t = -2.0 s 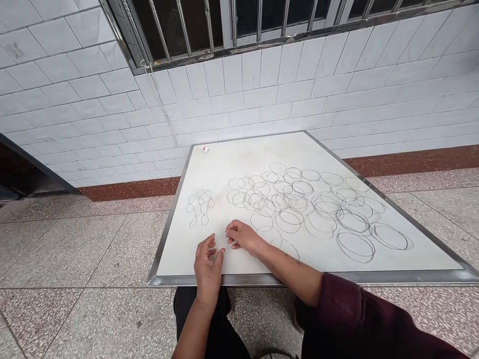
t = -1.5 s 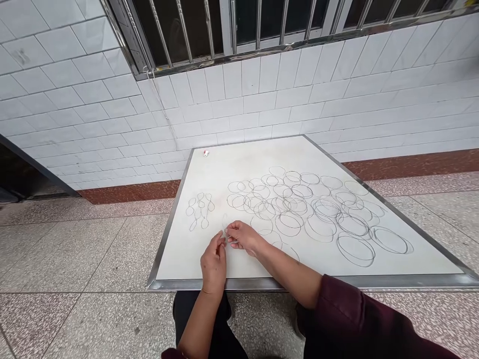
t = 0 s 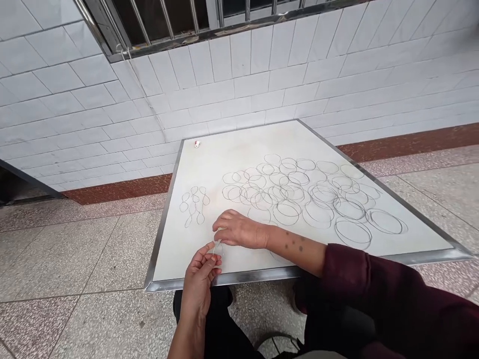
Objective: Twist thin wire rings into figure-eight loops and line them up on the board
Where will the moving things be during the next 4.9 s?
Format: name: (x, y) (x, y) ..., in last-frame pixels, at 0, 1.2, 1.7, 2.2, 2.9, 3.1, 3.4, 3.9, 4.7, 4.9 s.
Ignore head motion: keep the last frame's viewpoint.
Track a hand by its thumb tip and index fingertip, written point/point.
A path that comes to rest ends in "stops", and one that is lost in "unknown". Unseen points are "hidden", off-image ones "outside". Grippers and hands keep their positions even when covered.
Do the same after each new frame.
thin wire ring: (218, 249) (267, 282) (287, 277) (297, 267) (289, 270) (280, 276) (268, 282) (272, 287) (270, 295) (271, 299)
left hand: (216, 254)/(213, 244) (268, 283)/(254, 262) (292, 277)/(274, 259) (302, 269)/(285, 254) (300, 280)/(282, 260) (290, 284)/(273, 263) (279, 286)/(261, 263) (282, 292)/(263, 266) (284, 307)/(267, 274) (284, 311)/(272, 281)
right hand: (222, 241)/(217, 244) (276, 281)/(265, 282) (288, 275)/(290, 274) (299, 261)/(299, 262) (294, 269)/(295, 273) (286, 275)/(287, 279) (272, 287)/(270, 283) (277, 285)/(274, 287) (276, 300)/(269, 299) (277, 306)/(274, 306)

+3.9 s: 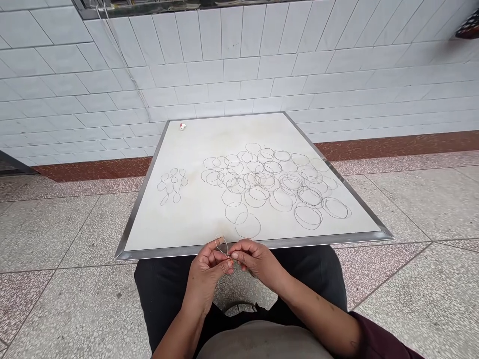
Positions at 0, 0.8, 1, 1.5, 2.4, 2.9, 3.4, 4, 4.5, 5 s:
thin wire ring: (227, 255) (224, 261) (224, 264) (224, 269) (220, 261) (218, 265) (218, 267) (221, 267) (215, 261) (212, 259)
left hand: (234, 258)/(224, 239) (233, 269)/(227, 246) (232, 273)/(230, 251) (233, 277)/(231, 257) (222, 263)/(207, 241) (224, 272)/(214, 247) (223, 274)/(215, 249) (224, 275)/(219, 253) (219, 267)/(211, 246) (213, 261)/(202, 241)
right hand: (230, 253)/(230, 256) (227, 264)/(223, 264) (226, 268)/(224, 269) (225, 275)/(222, 275) (219, 264)/(220, 263) (218, 269)/(220, 269) (219, 269)/(219, 266) (220, 274)/(220, 270) (220, 263)/(219, 265) (217, 261)/(220, 272)

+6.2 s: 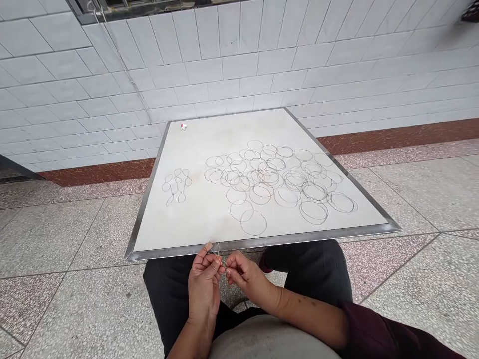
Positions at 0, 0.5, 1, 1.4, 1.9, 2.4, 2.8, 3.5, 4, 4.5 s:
thin wire ring: (220, 260) (227, 264) (237, 273) (236, 264) (238, 264) (238, 265) (238, 265) (241, 271) (241, 278) (236, 266)
left hand: (221, 257)/(212, 245) (231, 267)/(219, 246) (244, 276)/(236, 252) (240, 269)/(228, 245) (242, 274)/(232, 247) (242, 276)/(231, 247) (241, 272)/(232, 248) (242, 270)/(240, 256) (243, 276)/(241, 259) (239, 270)/(231, 250)
right hand: (224, 272)/(228, 272) (233, 262)/(228, 259) (241, 268)/(237, 269) (239, 258)/(235, 262) (240, 257)/(237, 263) (241, 256)/(238, 262) (240, 255)/(237, 260) (238, 254)/(237, 258) (237, 259)/(235, 261) (239, 269)/(233, 257)

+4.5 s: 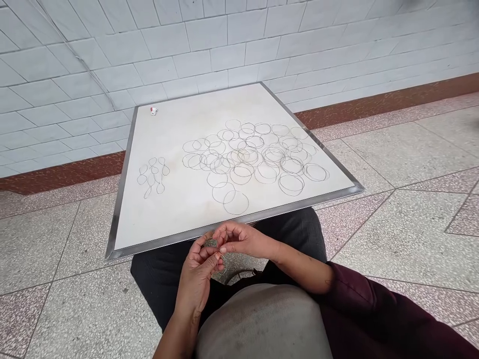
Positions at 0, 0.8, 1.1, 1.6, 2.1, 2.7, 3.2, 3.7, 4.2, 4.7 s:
thin wire ring: (218, 248) (216, 251) (215, 254) (212, 259) (212, 260) (205, 256) (202, 250) stops
left hand: (221, 251)/(214, 234) (221, 256)/(215, 237) (221, 259)/(211, 238) (217, 263)/(208, 239) (214, 258)/(209, 244) (206, 255)/(202, 240) (202, 252)/(197, 238) (203, 253)/(197, 237) (201, 254)/(193, 237) (200, 256)/(193, 239)
right hand: (221, 250)/(214, 240) (220, 255)/(217, 241) (218, 260)/(210, 244) (215, 264)/(215, 268) (220, 260)/(216, 263) (211, 258)/(209, 261) (206, 252)/(208, 253) (205, 256)/(207, 258) (205, 250)/(207, 252) (206, 251)/(205, 251)

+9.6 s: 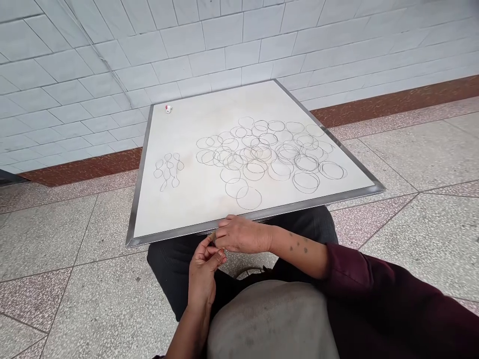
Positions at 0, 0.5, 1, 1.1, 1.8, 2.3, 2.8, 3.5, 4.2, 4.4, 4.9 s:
thin wire ring: (219, 246) (218, 249) (217, 247) (218, 247) (215, 246) (216, 256) (215, 250) (204, 240) (199, 229) (202, 232) (205, 240)
left hand: (223, 250)/(217, 235) (222, 249)/(216, 235) (222, 249)/(216, 235) (222, 250)/(216, 235) (220, 250)/(214, 235) (219, 252)/(214, 238) (218, 252)/(212, 238) (201, 240)/(199, 231) (197, 234)/(194, 223) (199, 237)/(193, 223) (201, 240)/(194, 226)
right hand: (223, 250)/(223, 252) (222, 249)/(221, 250) (221, 248)/(220, 251) (221, 247)/(218, 252) (219, 247)/(214, 252) (214, 252)/(215, 258) (219, 247)/(202, 240) (213, 244)/(208, 244) (208, 232)/(199, 231) (210, 233)/(200, 228) (210, 246)/(204, 238)

